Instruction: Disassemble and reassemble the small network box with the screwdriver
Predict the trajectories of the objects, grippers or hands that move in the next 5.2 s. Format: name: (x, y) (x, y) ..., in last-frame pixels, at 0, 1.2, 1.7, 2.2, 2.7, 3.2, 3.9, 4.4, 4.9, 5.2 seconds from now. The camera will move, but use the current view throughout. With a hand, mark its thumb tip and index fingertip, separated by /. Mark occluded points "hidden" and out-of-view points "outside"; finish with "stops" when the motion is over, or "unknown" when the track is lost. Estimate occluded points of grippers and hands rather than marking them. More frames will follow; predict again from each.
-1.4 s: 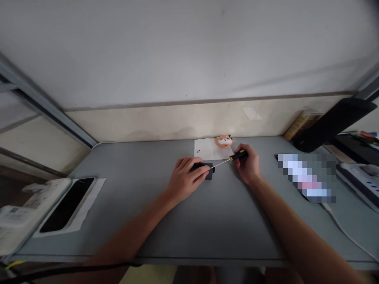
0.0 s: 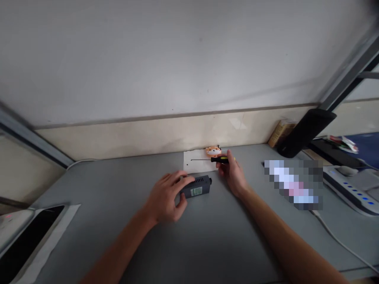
black and yellow screwdriver: (216, 159) (233, 154) (235, 154) (236, 155) (223, 164) (221, 165) (222, 162) (209, 163) (224, 161) (239, 162)
dark gray network box body: (197, 187) (205, 188) (207, 194) (204, 186) (204, 179) (204, 179) (204, 179) (203, 181) (201, 181) (204, 180)
left hand: (183, 192)/(195, 182) (193, 182)/(194, 180) (199, 214)/(204, 186) (197, 188)/(196, 185) (184, 175)/(189, 174) (187, 181)/(192, 172) (191, 183)/(195, 176) (187, 184)/(193, 179) (186, 177)/(191, 171) (199, 174)/(204, 175)
right hand: (226, 148)/(217, 158) (241, 143)/(236, 152) (243, 144)/(238, 152) (242, 148)/(239, 153) (229, 154)/(224, 159) (226, 155)/(221, 161) (227, 151)/(222, 159) (214, 157)/(209, 164) (231, 152)/(226, 158) (247, 152)/(246, 157)

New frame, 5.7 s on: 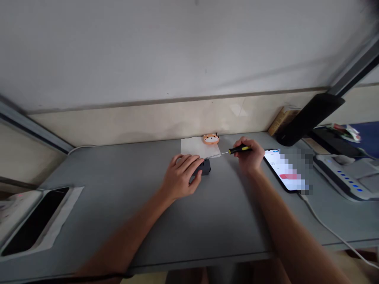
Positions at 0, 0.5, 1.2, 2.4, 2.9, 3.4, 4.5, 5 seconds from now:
black and yellow screwdriver: (235, 150) (233, 152) (235, 150) (236, 184) (225, 198) (212, 214) (230, 185) (245, 191)
left hand: (199, 168)/(206, 161) (198, 167)/(207, 160) (189, 160)/(197, 156) (193, 163)/(194, 162) (192, 164)/(194, 164) (188, 162)/(192, 162) (202, 176)/(203, 180) (189, 151)/(190, 153)
right hand: (243, 142)/(241, 146) (242, 143)/(240, 147) (245, 140)/(243, 143) (244, 157)/(236, 181) unknown

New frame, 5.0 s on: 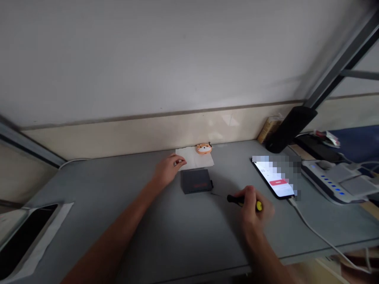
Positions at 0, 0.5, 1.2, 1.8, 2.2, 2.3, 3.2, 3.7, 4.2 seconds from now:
black and yellow screwdriver: (235, 200) (230, 196) (233, 198) (235, 197) (232, 198) (232, 198) (231, 171) (223, 171) (205, 171)
dark gray network box body: (197, 181) (197, 181) (200, 181) (198, 181) (198, 181) (198, 181) (194, 194) (197, 193) (196, 192)
left hand: (183, 162)/(184, 164) (182, 162)/(184, 164) (203, 195)/(208, 192) (188, 170)/(191, 170) (179, 162)/(182, 163) (178, 162)/(182, 161) (185, 180)/(195, 176) (191, 212)/(198, 183) (183, 176)/(185, 172)
right hand: (248, 185)/(233, 200) (243, 183)/(229, 197) (250, 185)/(235, 198) (254, 183)/(239, 194) (251, 185)/(236, 197) (250, 184)/(235, 197) (237, 153)/(232, 170) (229, 154)/(224, 170) (208, 159)/(204, 171)

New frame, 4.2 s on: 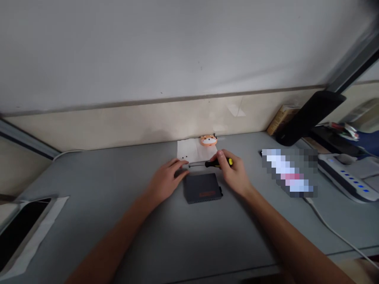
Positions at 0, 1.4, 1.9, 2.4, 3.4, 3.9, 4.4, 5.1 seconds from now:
black and yellow screwdriver: (212, 164) (243, 158) (237, 176) (209, 183) (233, 169) (213, 169) (212, 169) (224, 156)
dark gray network box body: (203, 188) (202, 188) (205, 179) (197, 180) (200, 182) (197, 181) (198, 181) (201, 181)
dark gray box cover with red lettering: hidden hidden (205, 179) (200, 178) (229, 174) stops
left hand: (186, 169)/(188, 165) (194, 208)/(202, 176) (195, 191)/(199, 166) (196, 193)/(198, 164) (201, 186)/(204, 166) (192, 182)/(192, 157) (184, 171)/(189, 172) (201, 182)/(201, 164)
right hand: (217, 151)/(211, 164) (255, 137)/(244, 156) (241, 155)/(238, 178) (215, 170)/(208, 189) (244, 152)/(233, 170) (219, 155)/(213, 170) (217, 155)/(212, 170) (232, 136)/(223, 154)

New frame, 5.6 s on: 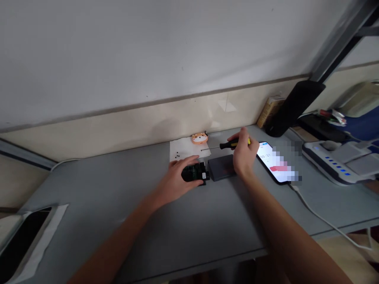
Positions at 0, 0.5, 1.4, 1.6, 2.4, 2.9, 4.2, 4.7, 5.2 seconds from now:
black and yellow screwdriver: (227, 145) (226, 158) (233, 148) (228, 148) (220, 151) (221, 151) (218, 152) (217, 152) (212, 156)
dark gray network box body: (194, 174) (189, 176) (189, 176) (189, 176) (189, 176) (186, 174) stops
green circuit board: (195, 171) (204, 202) (200, 197) stops
left hand: (197, 181)/(198, 158) (205, 212)/(206, 195) (195, 152)/(195, 155) (192, 151)/(193, 153) (170, 170)/(174, 171) (177, 174)/(180, 174) (171, 172)/(176, 174) stops
right hand: (243, 124)/(228, 142) (227, 136)/(225, 155) (246, 128)/(236, 142) (239, 131)/(231, 143) (234, 135)/(227, 145) (235, 134)/(228, 145) (233, 131)/(225, 146) (231, 132)/(223, 146) (224, 132)/(217, 149)

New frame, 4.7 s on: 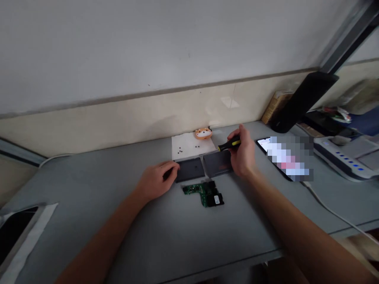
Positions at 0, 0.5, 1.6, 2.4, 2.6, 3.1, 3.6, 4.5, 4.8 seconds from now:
black and yellow screwdriver: (226, 145) (221, 149) stops
right hand: (241, 123)/(231, 139) (235, 123)/(226, 142) (231, 128)/(223, 144) stops

